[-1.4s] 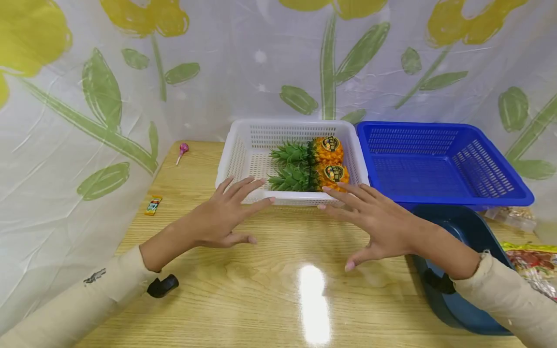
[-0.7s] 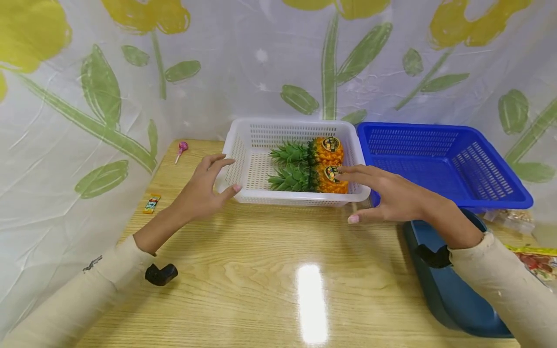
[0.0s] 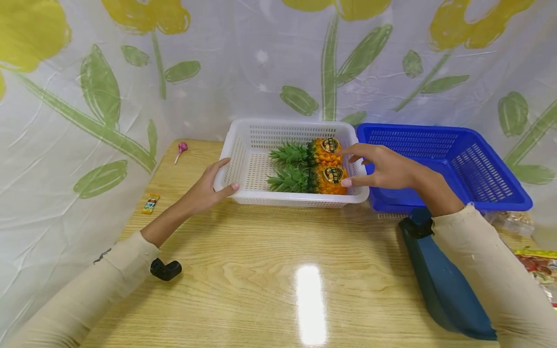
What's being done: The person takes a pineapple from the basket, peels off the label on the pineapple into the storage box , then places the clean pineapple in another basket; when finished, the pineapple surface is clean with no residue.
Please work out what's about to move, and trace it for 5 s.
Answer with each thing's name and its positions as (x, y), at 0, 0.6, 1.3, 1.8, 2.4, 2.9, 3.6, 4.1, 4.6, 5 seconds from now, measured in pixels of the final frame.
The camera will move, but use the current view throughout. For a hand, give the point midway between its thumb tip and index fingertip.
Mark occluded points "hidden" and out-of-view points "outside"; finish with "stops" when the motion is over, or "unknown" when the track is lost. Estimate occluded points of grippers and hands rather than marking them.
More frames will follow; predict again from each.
small orange pineapple with green crown: (315, 152) (315, 152) (315, 152) (315, 152) (315, 152) (313, 153) (313, 152) (314, 149) (313, 141) (314, 136)
round black and yellow sticker label: (330, 145) (330, 145) (330, 145) (330, 145) (330, 145) (323, 142) (323, 141) (326, 137) (330, 127) (334, 122)
right hand: (333, 169) (326, 155) (318, 139) (315, 138) (306, 147) (307, 152) (308, 151) (309, 145) (310, 136) (311, 131)

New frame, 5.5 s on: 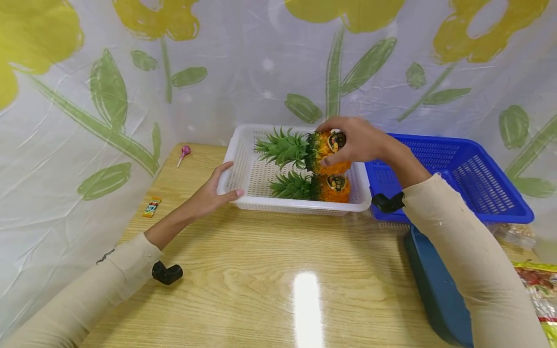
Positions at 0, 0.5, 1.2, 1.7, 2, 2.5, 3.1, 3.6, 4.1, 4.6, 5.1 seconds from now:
small orange pineapple with green crown: (317, 153) (311, 174) (309, 208) (309, 243) (310, 250) stops
round black and yellow sticker label: (337, 140) (332, 163) (334, 205) (332, 238) (332, 244) (332, 246) (331, 247) stops
right hand: (311, 148) (305, 168) (305, 210) (304, 239) (304, 244) (305, 245) (306, 246) (304, 248) stops

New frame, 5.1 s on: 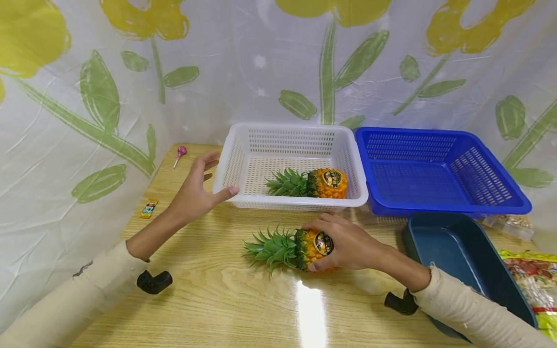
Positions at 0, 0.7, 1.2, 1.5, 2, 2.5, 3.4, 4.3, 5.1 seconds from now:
left hand: (223, 170) (255, 203) (268, 225) (273, 233) (278, 240) stops
right hand: (298, 245) (299, 245) (299, 245) (298, 245) (298, 245) (298, 244) (299, 243) (311, 237) (319, 239)

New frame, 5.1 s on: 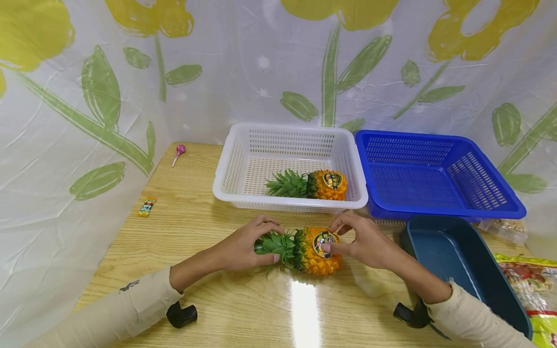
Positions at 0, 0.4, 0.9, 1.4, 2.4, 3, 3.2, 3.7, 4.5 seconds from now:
round black and yellow sticker label: (326, 244) (325, 243) (323, 244) (323, 246) (340, 248) (365, 244) (376, 241) (401, 235) (424, 233)
right hand: (319, 240) (321, 242) (321, 238) (322, 243) (337, 242) (359, 237) (369, 233) (394, 227) (420, 227)

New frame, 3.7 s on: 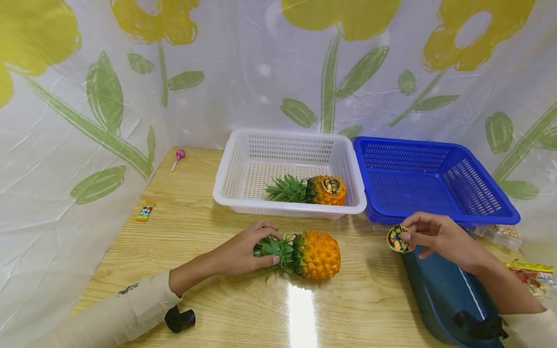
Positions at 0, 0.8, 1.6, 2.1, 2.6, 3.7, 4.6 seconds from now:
round black and yellow sticker label: (399, 239) (421, 237) (423, 250) (420, 251) stops
right hand: (392, 231) (417, 232) (418, 243) (412, 244) (409, 242) (420, 238) (383, 239)

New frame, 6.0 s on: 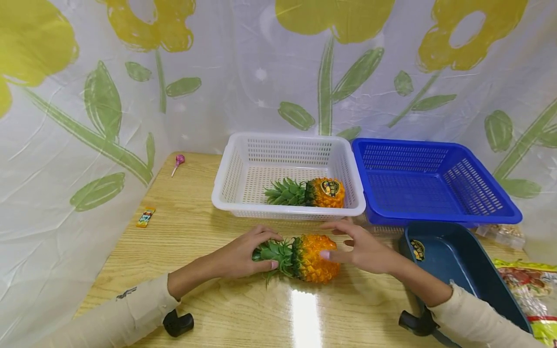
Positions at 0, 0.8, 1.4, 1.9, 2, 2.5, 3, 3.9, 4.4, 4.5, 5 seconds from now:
small orange pineapple with green crown: (305, 258) (304, 259) (305, 259) (305, 259) (305, 260) (305, 260) (305, 261) (317, 258) (332, 246) (336, 242) (352, 230)
left hand: (274, 251) (274, 251) (274, 250) (275, 251) (275, 251) (275, 252) (274, 251) (272, 245) (263, 227) (261, 222) (258, 205)
right hand: (313, 237) (287, 252) (290, 257) (290, 259) (290, 259) (292, 260) (293, 260) (309, 258) (323, 246) (326, 244) (343, 228)

